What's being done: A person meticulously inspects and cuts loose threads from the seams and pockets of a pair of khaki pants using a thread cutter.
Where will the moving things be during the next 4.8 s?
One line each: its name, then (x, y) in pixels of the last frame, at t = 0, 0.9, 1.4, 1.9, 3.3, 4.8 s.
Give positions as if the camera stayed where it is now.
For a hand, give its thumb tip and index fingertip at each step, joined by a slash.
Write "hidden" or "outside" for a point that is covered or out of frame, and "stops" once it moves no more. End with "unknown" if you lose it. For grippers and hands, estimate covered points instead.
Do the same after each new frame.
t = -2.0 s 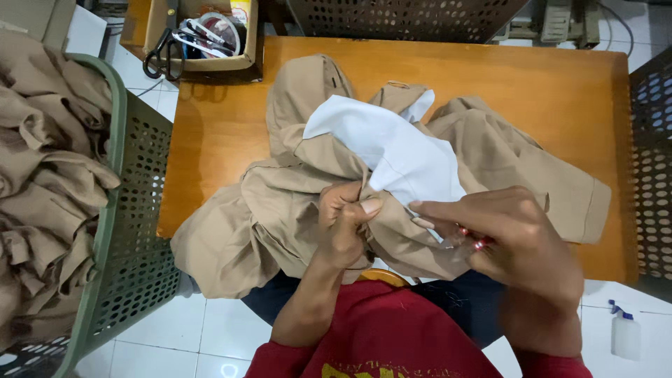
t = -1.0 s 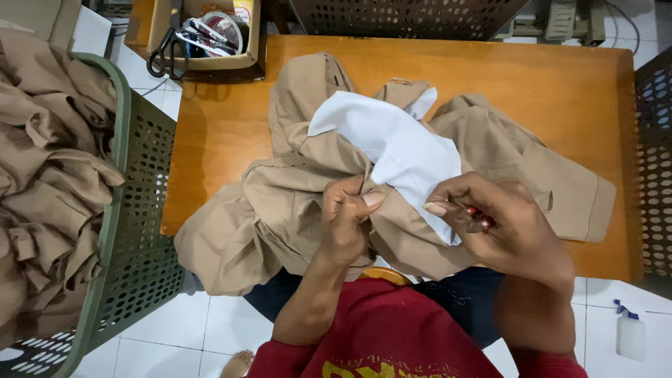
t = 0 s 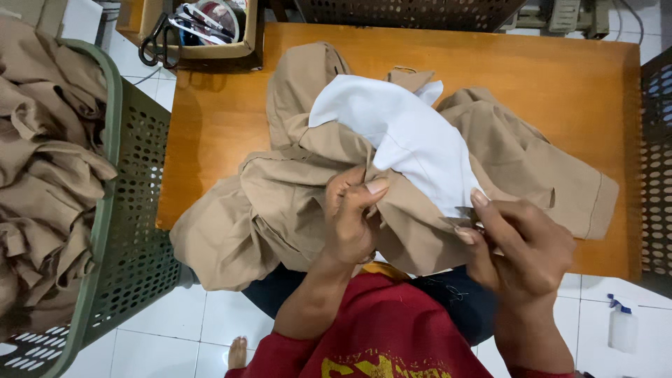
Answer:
red thread cutter: (469, 224) (457, 205) (456, 209) (484, 312) (506, 205) (446, 216)
left hand: (382, 185)/(356, 209) (386, 190)/(358, 211) (387, 188)/(361, 210) (384, 192)/(374, 184) (415, 212)/(391, 228) (420, 205)/(413, 206)
right hand: (469, 222)/(476, 199) (454, 201)/(458, 192) (454, 206)/(457, 196) (481, 345)/(447, 296) (463, 179)/(478, 208) (436, 195)/(450, 181)

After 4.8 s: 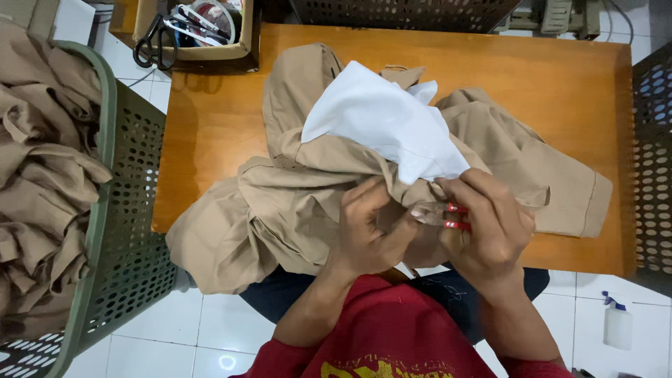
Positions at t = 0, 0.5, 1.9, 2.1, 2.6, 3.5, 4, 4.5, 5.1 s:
red thread cutter: (445, 215) (485, 210) (502, 310) (549, 232) (513, 204) (512, 195) (492, 195) (494, 177) (547, 212)
left hand: (419, 205)/(412, 206) (418, 200)/(387, 219) (408, 189)/(388, 205) (425, 196)/(404, 206) (408, 192)/(380, 132) (410, 211)/(412, 196) (411, 218)/(427, 219) (413, 213)/(416, 219) (351, 131)/(337, 161)
right hand: (435, 194)/(449, 181) (455, 178)/(456, 184) (471, 336)/(502, 313) (492, 243)/(506, 209) (474, 176)/(477, 196) (472, 173)/(484, 205) (443, 198)/(452, 201) (451, 166)/(452, 181) (479, 219)/(515, 218)

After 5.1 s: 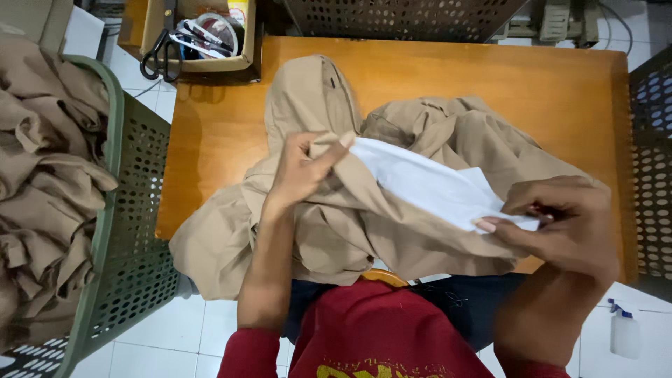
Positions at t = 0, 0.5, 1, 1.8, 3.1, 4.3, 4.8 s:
khaki pants with white pockets: (385, 178) (390, 179) (391, 185) (390, 183) (376, 179) (361, 152) (401, 111)
red thread cutter: (543, 217) (515, 194) (478, 186) (448, 186) (471, 186) (505, 189) (585, 171)
left hand: (350, 139)/(337, 168) (351, 126)/(355, 122) (385, 182)/(387, 145) (370, 179)/(378, 153) (235, 131)/(208, 122) unknown
right hand: (476, 225)/(512, 223) (453, 197)/(482, 143) (435, 168)/(440, 173) (428, 190)/(426, 190) (430, 185)/(444, 166) (455, 180)/(476, 152) outside

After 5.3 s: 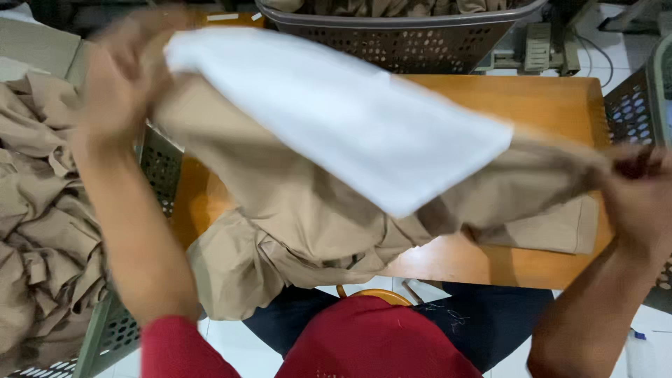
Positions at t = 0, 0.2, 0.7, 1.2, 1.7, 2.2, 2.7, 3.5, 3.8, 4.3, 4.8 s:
khaki pants with white pockets: (362, 178) (374, 193) (369, 189) (381, 173) (383, 171) (382, 181) (381, 183) (380, 178) (375, 176) (379, 177) (382, 182)
red thread cutter: (634, 166) (579, 236) (589, 197) (545, 153) (548, 214) (483, 250) (480, 250) (545, 249) (494, 247) (479, 262) (467, 248)
left hand: (182, 57)/(186, 23) (248, 223)/(252, 193) (245, 152)/(242, 136) (382, 208)/(396, 176) (393, 191)/(393, 186) (419, 237)/(412, 228) (416, 237)/(411, 232) (412, 234)/(405, 225) (396, 229)/(396, 223) (408, 240)/(414, 242) (419, 242)/(417, 236)
right hand: (597, 160)/(606, 163) (544, 247)/(569, 252) (543, 175)/(565, 202) (515, 145)/(518, 147) (512, 187)/(519, 179) (435, 234)/(437, 220) (441, 223)/(441, 227) (506, 216)/(503, 224) (479, 252)/(470, 222) (435, 246)/(437, 244) (434, 229)/(440, 235)

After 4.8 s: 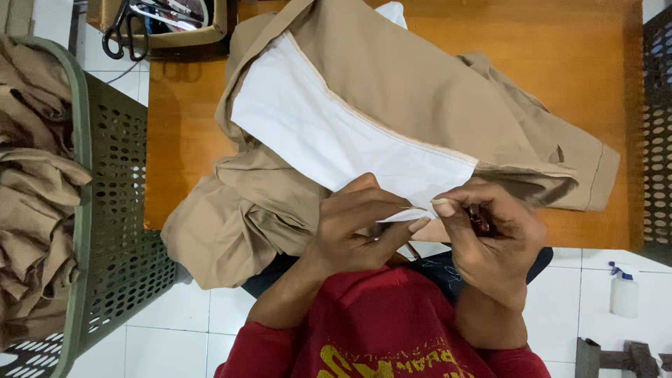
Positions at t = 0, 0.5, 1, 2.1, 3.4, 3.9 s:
red thread cutter: (479, 220) (464, 240) (457, 242) (480, 247) (486, 253) (495, 252)
left hand: (423, 216)/(421, 210) (415, 218)/(413, 214) (416, 222)/(432, 219) (396, 223)/(424, 219) (379, 249)/(405, 251) (398, 243)/(399, 248)
right hand: (439, 198)/(447, 205) (464, 247)/(459, 220) (462, 245)/(464, 227) (486, 239)/(470, 223) (432, 263)/(433, 231) (458, 237)/(466, 240)

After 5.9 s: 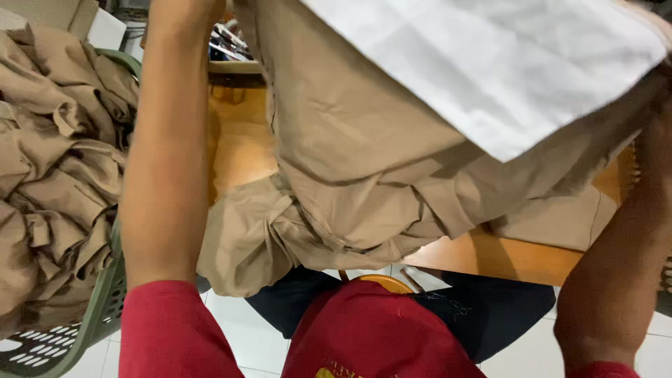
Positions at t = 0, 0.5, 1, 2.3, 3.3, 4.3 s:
khaki pants with white pockets: hidden (424, 118) (407, 168) (396, 174) (393, 174) (405, 179)
red thread cutter: hidden hidden hidden hidden (468, 145) (562, 128)

